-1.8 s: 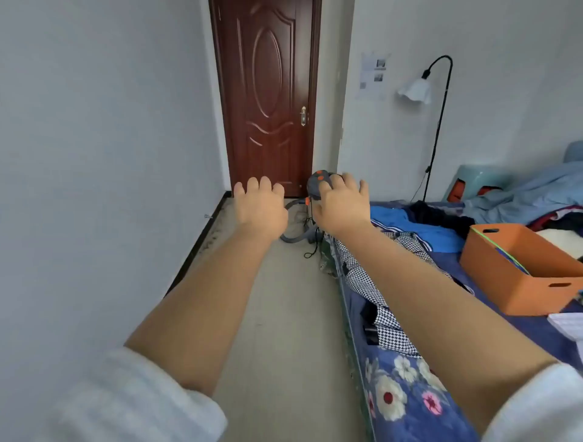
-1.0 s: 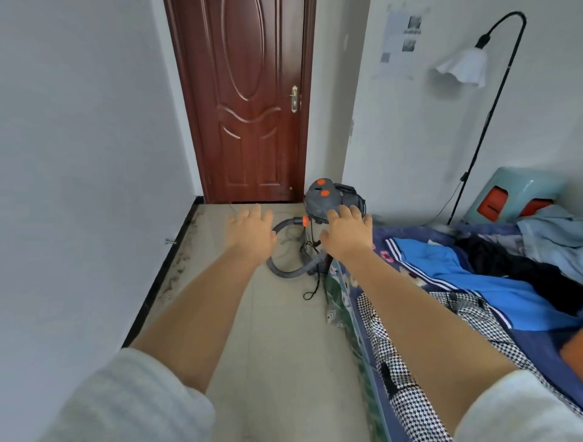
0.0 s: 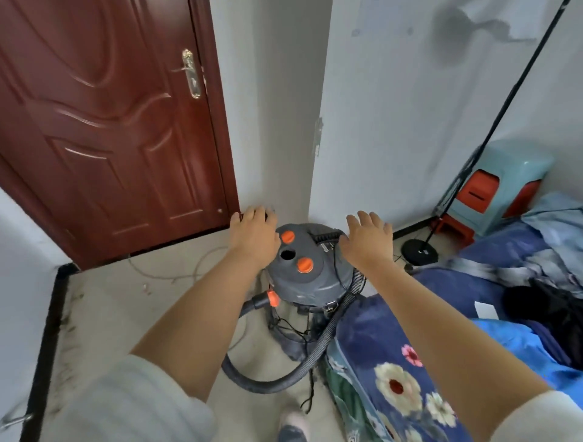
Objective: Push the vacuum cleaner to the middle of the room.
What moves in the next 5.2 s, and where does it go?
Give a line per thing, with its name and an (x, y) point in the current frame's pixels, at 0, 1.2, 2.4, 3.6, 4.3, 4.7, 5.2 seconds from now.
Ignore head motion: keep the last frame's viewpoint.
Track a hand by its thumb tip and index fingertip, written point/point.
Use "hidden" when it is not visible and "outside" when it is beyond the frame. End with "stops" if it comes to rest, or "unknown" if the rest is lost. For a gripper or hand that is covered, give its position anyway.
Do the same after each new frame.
gray vacuum cleaner with orange knobs: (308, 273) (306, 251) (251, 275) (175, 335) (185, 358) (186, 353) (170, 366)
left hand: (275, 226)/(270, 206) (297, 241)/(299, 236) (246, 254)/(261, 250) (175, 307)/(189, 312) (216, 316)/(242, 317) (210, 315)/(228, 319) (199, 320)/(213, 324)
right hand: (344, 233)/(349, 218) (314, 248)/(327, 249) (239, 276)/(244, 291) (149, 333)/(151, 346) (188, 367)/(190, 384) (199, 345)/(194, 360) (190, 357)/(181, 376)

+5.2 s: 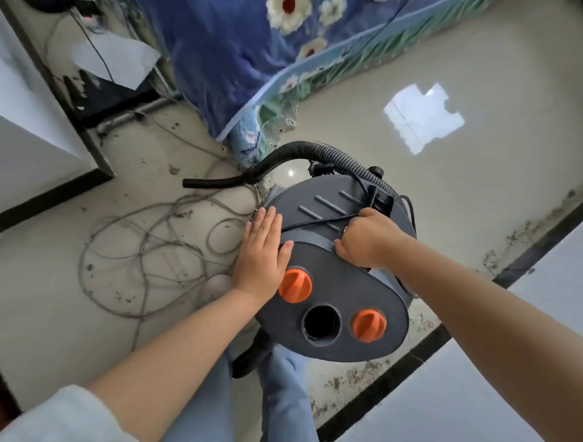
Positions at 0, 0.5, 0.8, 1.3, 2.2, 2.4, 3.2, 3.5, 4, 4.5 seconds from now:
gray vacuum cleaner with orange knobs: (330, 269) (400, 274) (405, 264) (428, 241) outside outside outside outside outside outside
left hand: (288, 228)/(272, 221) (357, 244)/(334, 210) (371, 250)/(372, 219) (412, 228)/(404, 213) (548, 92)/(542, 74) (571, 63)/(566, 47) outside outside outside outside
right hand: (332, 231)/(348, 241) (387, 230)/(402, 241) (424, 266)/(435, 259) (432, 265)/(458, 258) (580, 117)/outside outside outside outside outside outside

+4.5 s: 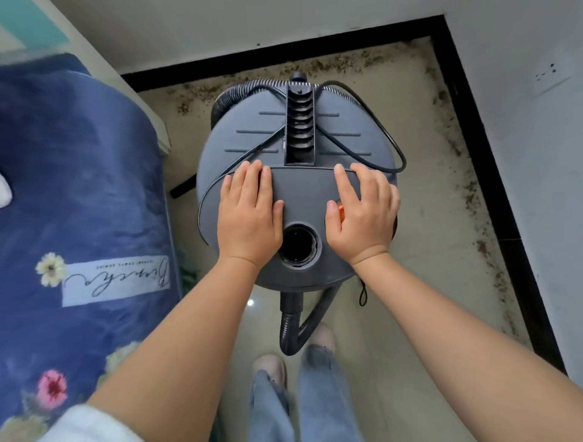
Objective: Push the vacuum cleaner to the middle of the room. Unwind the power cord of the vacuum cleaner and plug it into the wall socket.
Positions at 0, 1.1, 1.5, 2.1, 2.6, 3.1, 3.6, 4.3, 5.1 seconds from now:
gray vacuum cleaner with orange knobs: (299, 187) outside outside outside outside outside outside stops
black power cord with plug: (348, 151) (348, 151) (348, 151) (348, 151) outside outside outside outside hidden
left hand: (276, 195)/(259, 171) outside outside outside outside outside outside outside unknown
right hand: (332, 199)/(340, 166) outside outside outside outside outside outside outside unknown

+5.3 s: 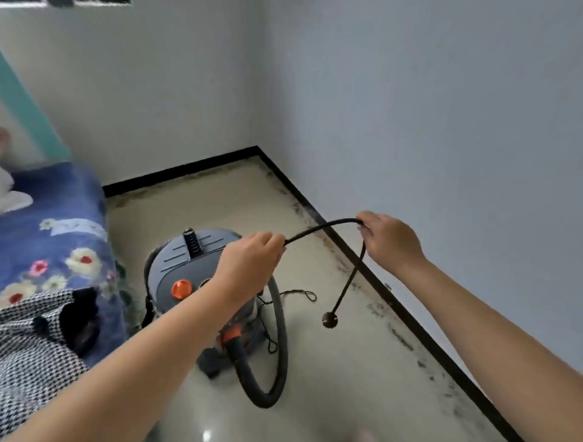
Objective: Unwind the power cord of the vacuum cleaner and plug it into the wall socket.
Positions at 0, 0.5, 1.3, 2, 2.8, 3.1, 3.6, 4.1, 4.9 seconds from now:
black power cord with plug: (328, 224) (395, 242) (382, 398) (448, 313) (424, 185) (357, 135) (313, 117) (273, 107) (250, 103)
left hand: (276, 248)/(269, 257) (362, 267)/(357, 273) outside (423, 344)/(414, 348) (358, 185)/(352, 196) (322, 149)/(324, 147) (286, 121)/(282, 120) (253, 106)/(253, 108) (244, 100)/(243, 97)
right hand: (362, 224)/(359, 224) (412, 218)/(416, 215) (380, 357)/(384, 362) (459, 272)/(448, 274) (414, 154)/(418, 154) (376, 140)/(377, 137) (327, 122)/(330, 120) (287, 111)/(286, 115) (257, 113)/(258, 115)

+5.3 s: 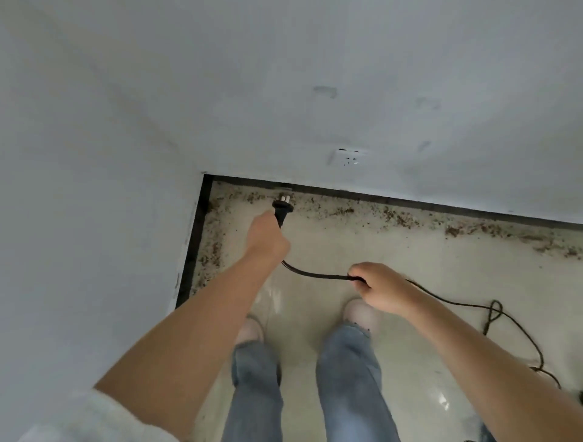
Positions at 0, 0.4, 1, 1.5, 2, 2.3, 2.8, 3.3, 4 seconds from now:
black power cord with plug: (319, 275) (318, 237) (347, 177) (377, 156) (388, 145) (376, 147) (368, 147) (374, 136) (365, 121)
left hand: (274, 238)/(274, 225) (307, 206)/(307, 207) (335, 177)/(337, 183) (346, 177)/(350, 180) (321, 164)/(325, 143) (329, 149)/(340, 139) (330, 147)/(344, 138) (331, 148)/(344, 138) (314, 144)/(333, 136)
right hand: (353, 274)/(352, 282) (327, 255)/(340, 253) (351, 213)/(355, 219) (366, 195)/(362, 195) (364, 182)/(367, 176) (356, 180)/(358, 173) (349, 172)/(352, 176) (352, 163)/(352, 180) (350, 163)/(354, 163)

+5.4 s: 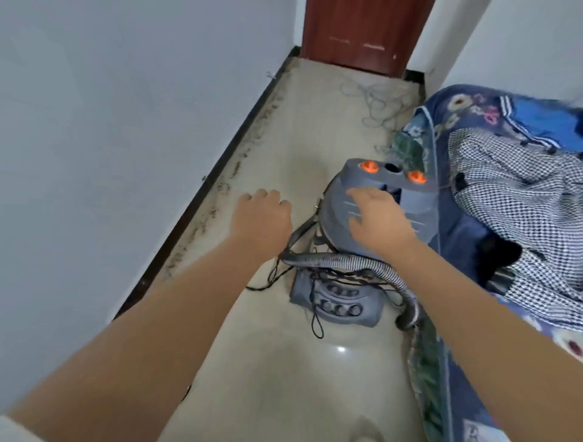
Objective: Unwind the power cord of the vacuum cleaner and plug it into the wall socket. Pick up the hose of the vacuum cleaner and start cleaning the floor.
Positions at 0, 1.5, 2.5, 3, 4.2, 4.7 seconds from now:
gray ribbed vacuum hose: (342, 263) (342, 263) (420, 250) (396, 229) (404, 188) (420, 215)
left hand: (284, 207)/(277, 207) (416, 191)/(394, 181) (406, 259)/(396, 239) (372, 233)/(357, 222) (361, 159)/(327, 173) (411, 187)/(393, 185)
right hand: (355, 212)/(349, 187) (445, 213)/(445, 204) (426, 268)/(429, 253) (410, 243)/(417, 247) (414, 243)/(414, 211) (452, 205)/(451, 196)

